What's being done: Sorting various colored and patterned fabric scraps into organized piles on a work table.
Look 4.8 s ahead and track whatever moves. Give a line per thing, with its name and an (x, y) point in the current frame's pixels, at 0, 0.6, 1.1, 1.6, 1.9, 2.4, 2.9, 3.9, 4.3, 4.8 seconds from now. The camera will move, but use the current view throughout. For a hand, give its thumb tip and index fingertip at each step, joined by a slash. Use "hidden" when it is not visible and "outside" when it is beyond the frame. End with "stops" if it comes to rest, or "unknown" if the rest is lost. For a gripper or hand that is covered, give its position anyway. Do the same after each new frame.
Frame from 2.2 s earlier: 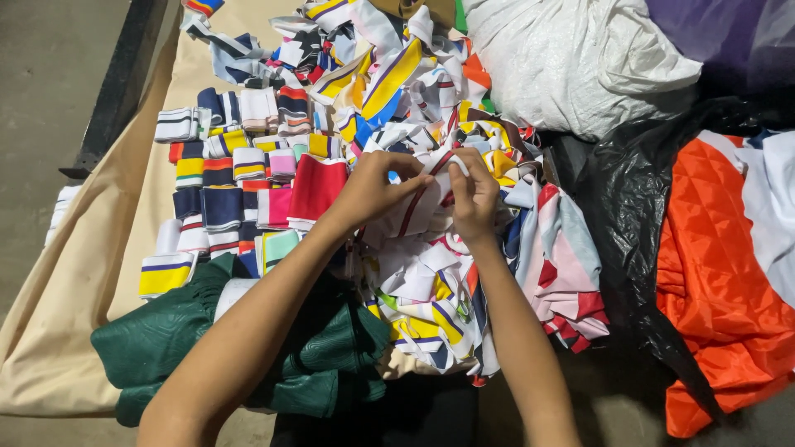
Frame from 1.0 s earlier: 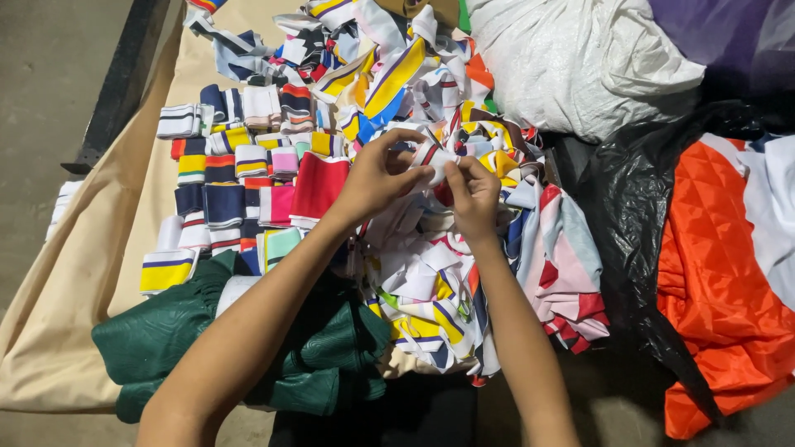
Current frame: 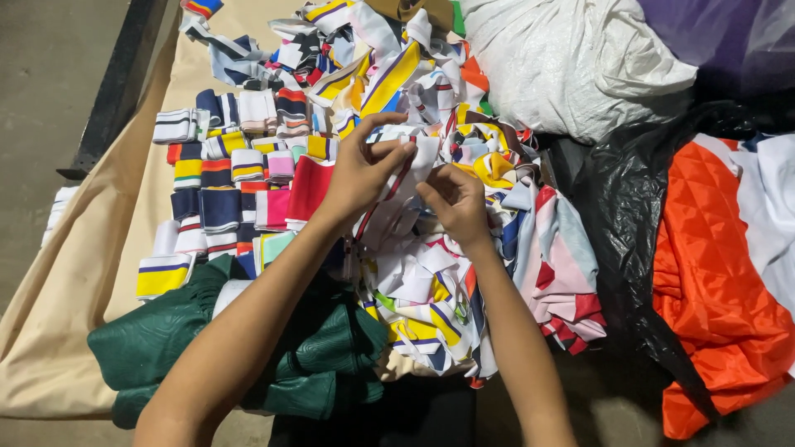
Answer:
white fabric strip with maroon stripe: (400, 184) (394, 180) (384, 177) (410, 188) (420, 181) (430, 186) (430, 193) (413, 182) (397, 183) (405, 171)
left hand: (414, 152)/(406, 121) (393, 130)/(382, 107) (382, 123)/(375, 108) (426, 170)/(424, 134) (431, 175)/(419, 129) (430, 189)/(431, 195) (435, 177)/(443, 164) (413, 149)/(413, 147) (389, 129)/(394, 128) (389, 128)/(396, 131)
right hand: (416, 184)/(423, 191) (416, 189)/(418, 203) (456, 169)/(494, 122) (431, 174)/(438, 165) (447, 168)/(450, 167) (464, 167)/(466, 169) (445, 171)/(448, 172) (423, 185)/(424, 209) (404, 202)/(418, 212) (418, 191)/(421, 179)

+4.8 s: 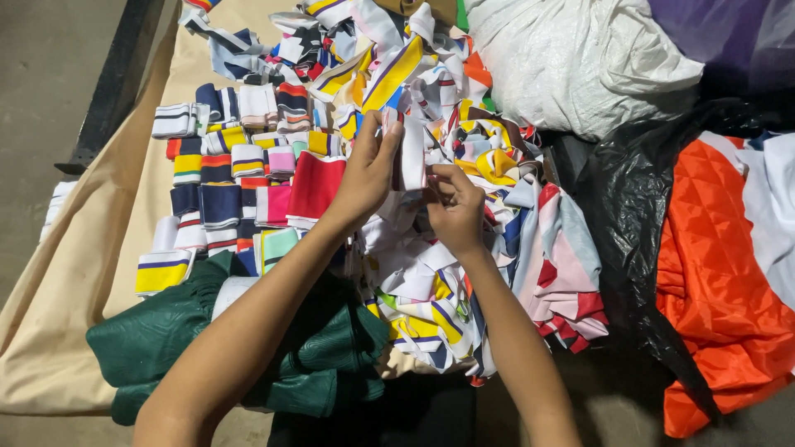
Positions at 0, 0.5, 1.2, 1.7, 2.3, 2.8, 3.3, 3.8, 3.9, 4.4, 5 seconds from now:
white fabric strip with maroon stripe: (407, 168) (414, 175) (416, 168) (431, 164) (443, 161) (439, 173) (432, 185) (404, 175) (403, 167) (412, 156) (412, 165)
left hand: (391, 124)/(398, 127) (410, 139)/(416, 143) (410, 133)/(416, 137) (429, 153)/(426, 152) (427, 177)/(419, 163) (427, 189)/(417, 186) (432, 186)/(441, 196) (408, 147)/(402, 160) (398, 141)/(392, 155) (412, 139)/(423, 144) (407, 146)/(419, 147)
right hand: (420, 188)/(423, 176) (430, 178)/(440, 170) (449, 175)/(407, 164) (449, 169)/(446, 140) (430, 168)/(446, 146) (437, 168)/(451, 148) (435, 172)/(442, 159) (415, 209)/(404, 191) (421, 214)/(404, 200) (435, 170)/(448, 154) (421, 191)/(439, 163)

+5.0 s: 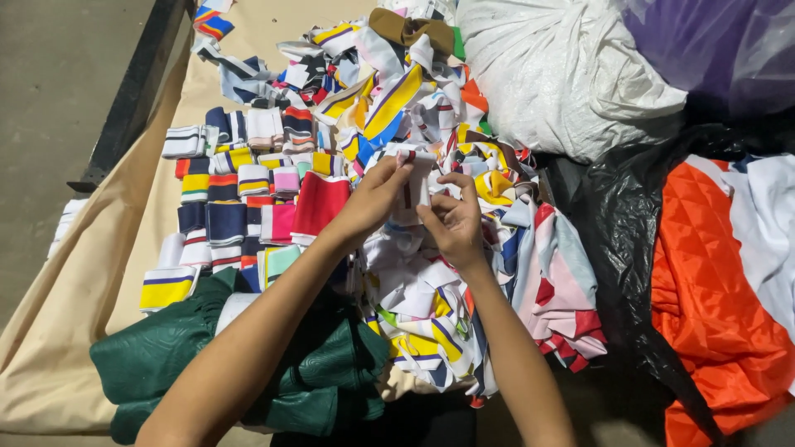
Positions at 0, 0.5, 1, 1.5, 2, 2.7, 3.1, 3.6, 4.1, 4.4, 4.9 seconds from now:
white fabric strip with maroon stripe: (411, 186) (409, 185) (430, 184) (432, 187) (395, 206) (326, 260) (334, 258) (343, 270) stops
blue fabric scrap: (392, 185) (392, 185) (392, 185) (392, 185) (392, 185) (392, 185) (392, 185) (402, 195) (410, 180) (436, 191) (455, 198)
left hand: (407, 169)/(418, 170) (408, 172)/(418, 178) (436, 187)/(441, 187) (431, 193)/(441, 184) (318, 103)/(353, 118) (353, 115)/(373, 136) (386, 142)/(391, 161) (408, 217)/(414, 206) (403, 176)/(417, 166) (402, 195)/(435, 174) (438, 222)/(433, 168)
right hand: (420, 211)/(437, 184) (427, 209)/(427, 201) (434, 188)/(432, 198) (437, 198)/(436, 162) (409, 205)/(414, 199) (346, 258)/(350, 252) (346, 263)/(359, 249) (420, 235)/(415, 241) (424, 208)/(433, 207) (438, 206)/(444, 206) (513, 184)/(493, 201)

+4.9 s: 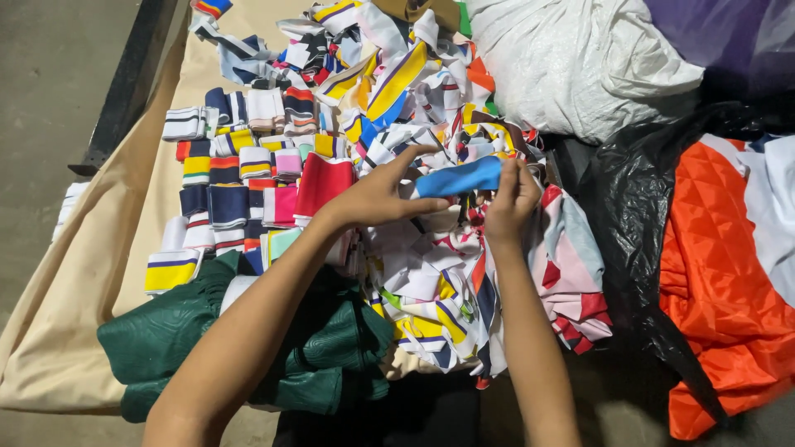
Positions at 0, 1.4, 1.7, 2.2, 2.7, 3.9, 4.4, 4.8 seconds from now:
blue fabric scrap: (460, 178) (477, 253) stops
red and white fabric piece: hidden (468, 221) (417, 172) (451, 183) (461, 155) (437, 193) (429, 184) (429, 184)
left hand: (442, 203)/(438, 147) (450, 209)/(456, 199) (407, 133)/(427, 145) (442, 222)/(448, 137) (451, 175)/(444, 194) (432, 171)/(431, 165) (433, 147)/(446, 142) (435, 146)/(432, 132)
right hand: (520, 164)/(499, 182) (486, 224)/(484, 213) (431, 198)/(437, 160) (488, 176)/(474, 183) (504, 157)/(512, 121) (469, 174)/(471, 143) (446, 190)/(462, 154) (453, 189)/(444, 197)

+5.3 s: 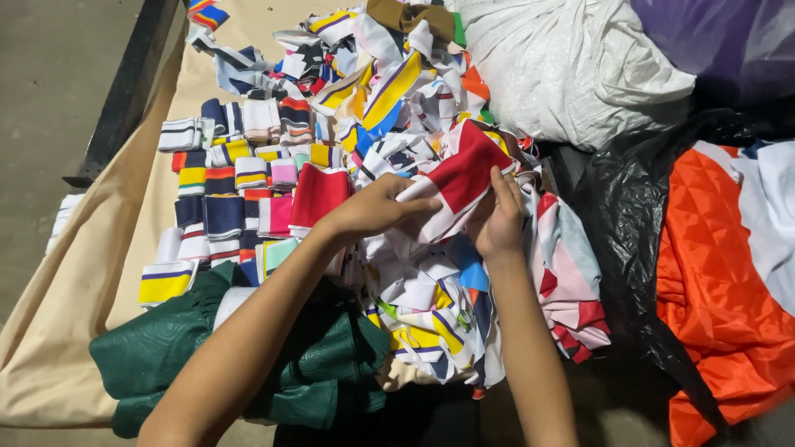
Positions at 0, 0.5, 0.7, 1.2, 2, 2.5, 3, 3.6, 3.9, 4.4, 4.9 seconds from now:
red and white fabric piece: (457, 181) (454, 183) (454, 180) (455, 179) (415, 183) (413, 176) (405, 166) (416, 172) (408, 185) (432, 192) (404, 179)
left hand: (435, 204)/(425, 221) (430, 187)/(417, 213) (427, 179)/(414, 205) (435, 204)/(435, 191) (424, 154)/(423, 161) (412, 147)/(411, 149) (391, 132)/(387, 129) (397, 136)/(392, 115) (411, 157)/(397, 124) (431, 180)/(441, 151) (383, 131)/(376, 101)
right hand: (496, 172)/(482, 160) (496, 178)/(491, 162) (492, 172)/(486, 149) (473, 177)/(484, 137) (423, 205)/(441, 199) (465, 189)/(452, 191) (457, 184)/(453, 176) (449, 193)/(443, 192) (479, 184)/(457, 184) (465, 174)/(455, 173) (423, 208)/(425, 195)

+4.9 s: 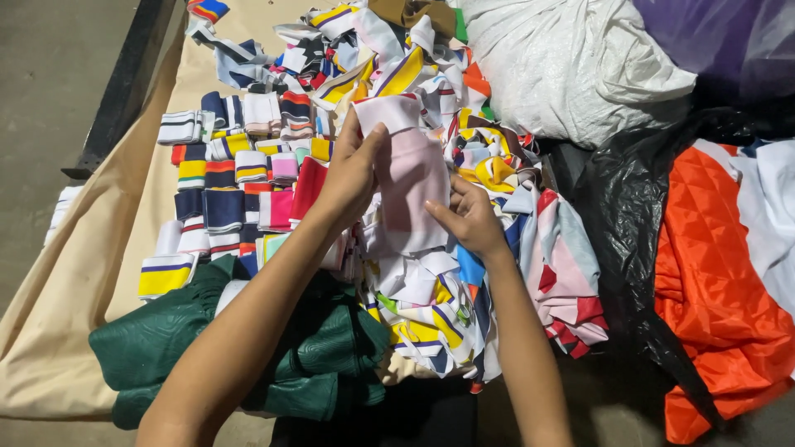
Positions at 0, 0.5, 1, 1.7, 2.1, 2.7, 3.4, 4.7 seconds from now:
red and white fabric piece: (406, 176) (416, 171) (433, 187) (442, 192) (452, 193) (415, 187) (404, 189) (416, 177)
left hand: (385, 127)/(378, 97) (389, 136)/(384, 116) (406, 149)/(398, 116) (430, 207)/(446, 183) (431, 199)/(454, 199) (399, 138)/(414, 146) (409, 170)/(409, 152) (392, 144)/(375, 139)
right hand: (424, 206)/(427, 193) (465, 214)/(462, 178) (477, 182)/(465, 183) (483, 176)/(501, 151) (491, 172)/(506, 154) (440, 184)/(443, 170) (461, 206)/(433, 186) (449, 170)/(467, 153)

